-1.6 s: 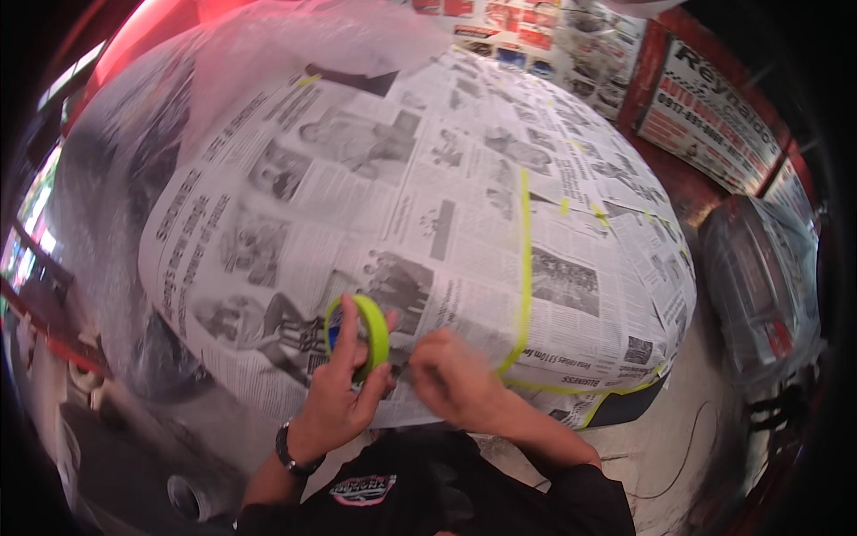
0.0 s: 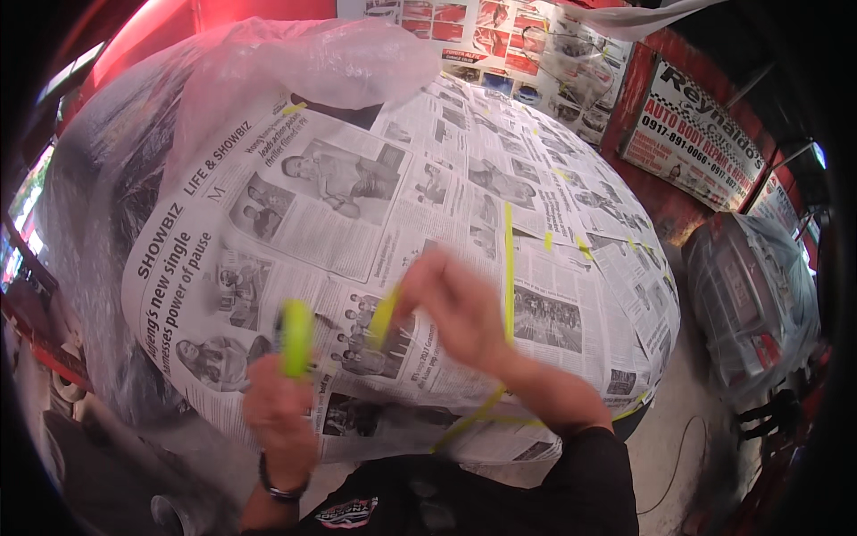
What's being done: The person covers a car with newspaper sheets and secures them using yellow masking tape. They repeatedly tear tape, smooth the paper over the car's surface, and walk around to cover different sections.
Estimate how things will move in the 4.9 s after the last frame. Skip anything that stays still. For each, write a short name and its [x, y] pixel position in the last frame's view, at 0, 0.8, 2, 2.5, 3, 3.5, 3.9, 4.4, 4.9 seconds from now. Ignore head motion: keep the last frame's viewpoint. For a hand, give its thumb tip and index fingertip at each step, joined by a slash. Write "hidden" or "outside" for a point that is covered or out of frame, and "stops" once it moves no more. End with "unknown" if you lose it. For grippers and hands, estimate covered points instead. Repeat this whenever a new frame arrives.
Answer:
yellow masking tape roll: [295, 338] [252, 398] [292, 381] [291, 373] [225, 508] outside outside [241, 504] [251, 522]
short yellow tape strip: [383, 318] [432, 166] stops
short yellow tape strip: hidden hidden hidden [329, 386] [386, 126] [421, 85] hidden hidden hidden
left hand: [291, 386]/[298, 359] [242, 427]/[260, 409] [339, 415]/[321, 379] [320, 411]/[314, 387] [238, 510]/[243, 500] outside outside [266, 521]/[263, 510] outside/[270, 527]
right hand: [416, 281]/[415, 281] [440, 156]/[465, 143] [337, 396]/[312, 386] [345, 390]/[334, 378] [381, 120]/[392, 118] [407, 97]/[415, 89] [405, 171]/[402, 157] [251, 519]/[241, 510] [269, 535]/[262, 531]

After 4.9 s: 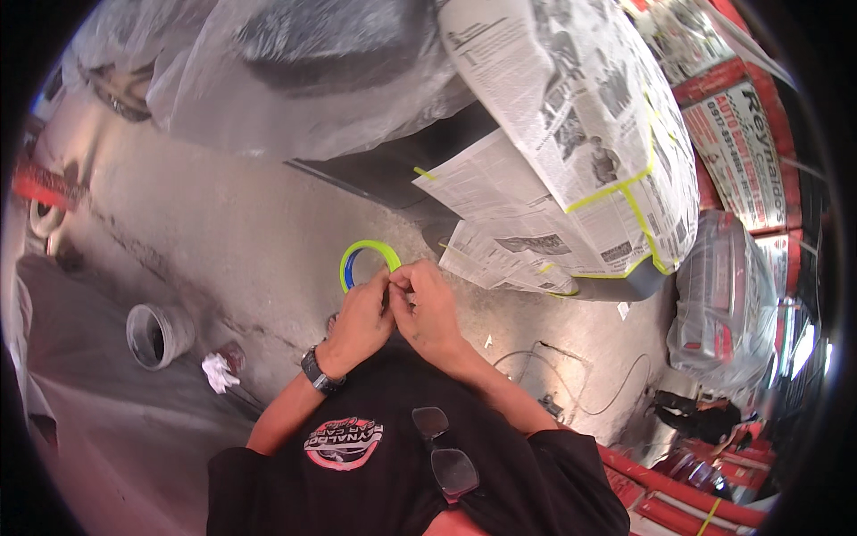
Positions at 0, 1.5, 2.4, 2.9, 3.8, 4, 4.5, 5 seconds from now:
yellow masking tape roll: [370, 269] [406, 146] outside outside outside outside outside outside
showbiz newspaper sheet: [562, 94] [562, 94] [565, 37] [566, 39] [568, 34] [567, 33] [561, 20] [555, 27]
translucent plastic car cover: [315, 74] [315, 74] outside outside hidden hidden hidden hidden
short yellow tape strip: hidden [601, 161] [497, 41] [472, 35] outside outside outside outside
left hand: [394, 294]/[395, 277] [398, 122]/[408, 122] outside outside unknown
right hand: [398, 288]/[398, 276] [514, 221]/[574, 189] [431, 105]/[488, 64] [447, 86]/[465, 53] outside outside outside outside

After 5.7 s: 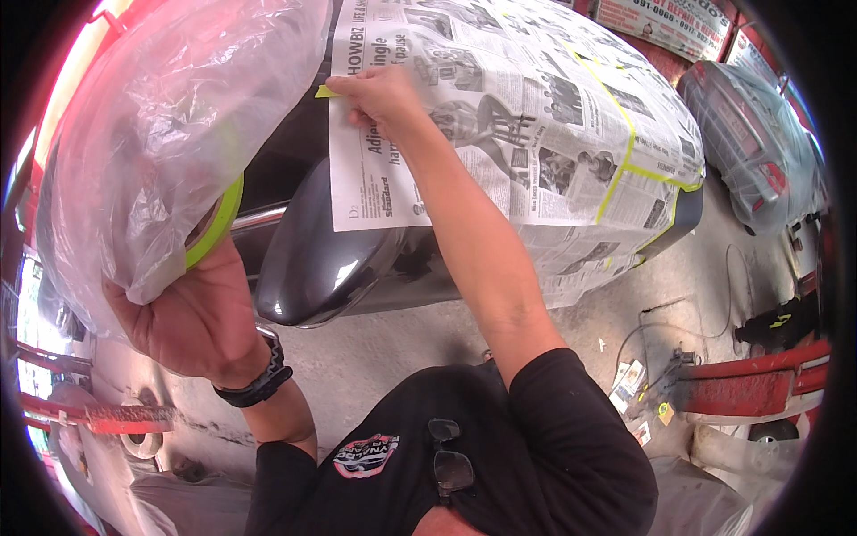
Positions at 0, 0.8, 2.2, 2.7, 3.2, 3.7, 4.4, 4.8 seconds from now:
yellow masking tape roll: [209, 218] [281, 288] [410, 365] [424, 346] [421, 305] [364, 323] [439, 247] [442, 257]
translucent plastic car cover: [167, 127] [209, 177] [183, 140] stops
short yellow tape strip: hidden hidden hidden hidden [566, 238] [516, 231] [469, 210] [464, 210]
left hand: [103, 293]/[102, 191] [192, 313]/[205, 244] [442, 379]/[438, 368] [451, 367]/[451, 353] [430, 310]/[426, 295] [318, 320]/[345, 296] [432, 200]/[439, 217] [433, 220]/[433, 227]
right hand: [328, 82]/[344, 93] [385, 134]/[397, 136] [444, 376]/[440, 367] [456, 360]/[456, 350] [573, 239]/[570, 237] [530, 215]/[528, 216] [476, 199]/[479, 202] [468, 202]/[474, 197]

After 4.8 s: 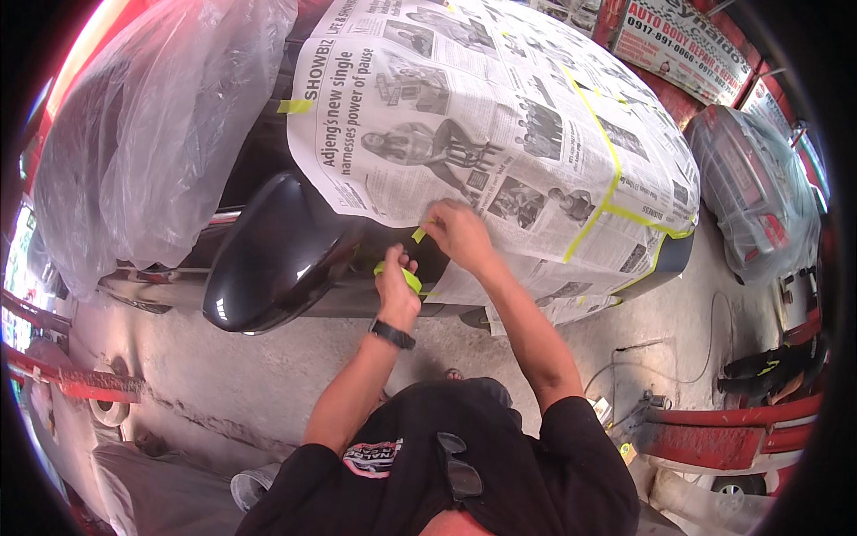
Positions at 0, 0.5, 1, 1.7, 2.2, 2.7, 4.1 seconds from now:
yellow masking tape roll: [399, 277] [402, 271] [354, 361] [205, 231] [353, 394] [515, 388] [704, 366]
left hand: [393, 239]/[394, 245] [388, 214]/[402, 229] [338, 339]/[347, 337] [167, 238]/[188, 218] [362, 386]/[364, 392] [522, 367]/[528, 381] [740, 257]/[737, 260]
right hand: [428, 226]/[435, 222] [418, 223]/[432, 213] [428, 257]/[445, 257] [416, 385]/[428, 378] [435, 506]/[392, 461] outside [710, 359]/[706, 358]

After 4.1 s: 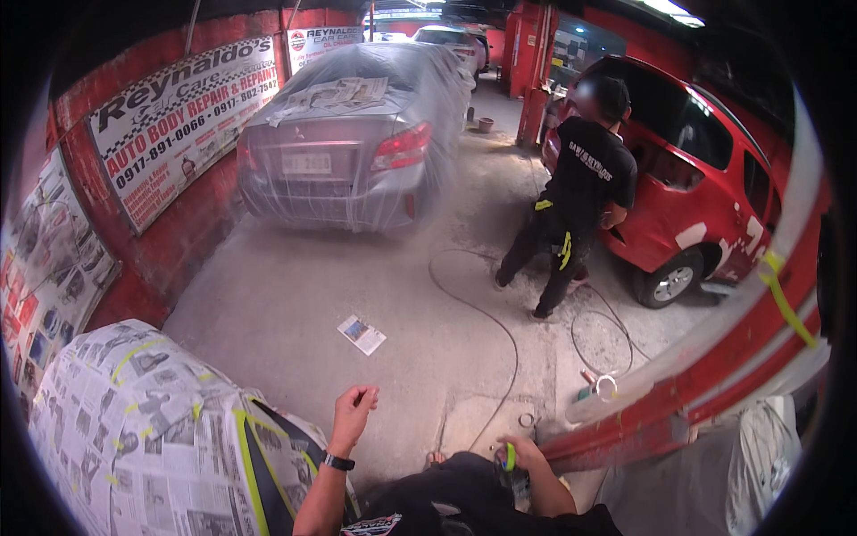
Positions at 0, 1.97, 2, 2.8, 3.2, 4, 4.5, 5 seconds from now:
yellow masking tape roll: [506, 457] hidden hidden [395, 169] [395, 89] [336, 166] [389, 252] [399, 379]
folded newspaper with color photos: [341, 103] [353, 83] [352, 84] [365, 77] [362, 100] [410, 75] [446, 201] [447, 319]
left hand: [372, 392]/[376, 393] [345, 120]/[342, 121] [346, 119]/[342, 120] [351, 74]/[349, 74] [382, 125]/[382, 126] [408, 208]/[401, 213] [431, 279]/[428, 289] [461, 372]/[464, 384]
right hand: [504, 438]/[498, 444] [427, 299]/[431, 301] [426, 295]/[431, 297] [390, 171]/[393, 175] [399, 101]/[391, 96] [353, 166]/[352, 169] [407, 252]/[400, 262] [406, 383]/[411, 382]

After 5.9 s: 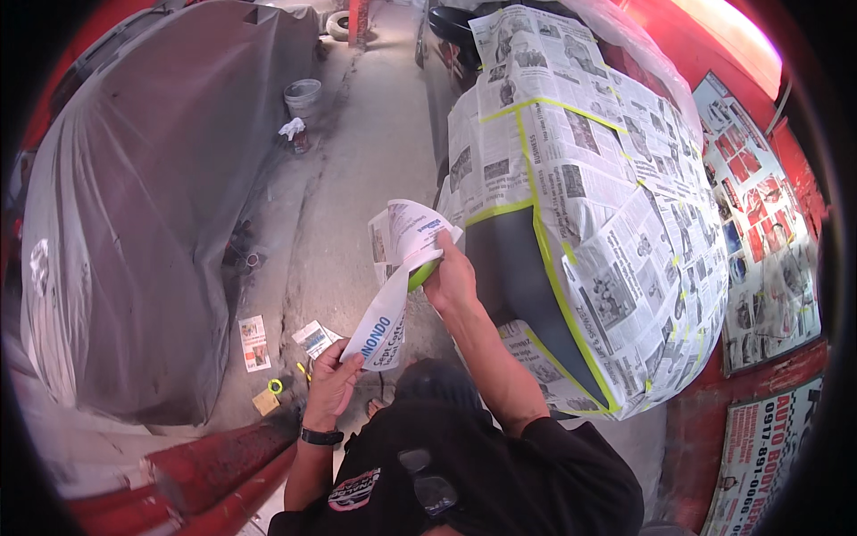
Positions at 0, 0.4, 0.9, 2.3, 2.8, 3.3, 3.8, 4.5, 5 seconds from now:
yellow masking tape roll: [423, 273] [388, 196] [400, 109] [376, 61] [386, 71] [391, 81] [408, 91] [423, 79] [418, 73]
folded newspaper with color photos: [395, 281] [348, 184] [327, 114] [361, 57] [382, 60] [387, 67] [410, 74] [432, 62] [439, 68]
left hand: [358, 354]/[360, 339] [317, 212]/[319, 209] [302, 121]/[309, 117] [353, 60]/[356, 60] [372, 74]/[372, 72] [444, 25]/[436, 28] [448, 20]/[438, 23] [409, 70]/[428, 66] [407, 70]/[415, 74]
right hand: [442, 232]/[422, 229] [392, 168]/[379, 178] [375, 111]/[384, 108] [365, 60]/[366, 61] [377, 65]/[378, 71] [384, 77]/[381, 81] [398, 86]/[394, 91] [413, 73]/[411, 77] [411, 69]/[407, 71]

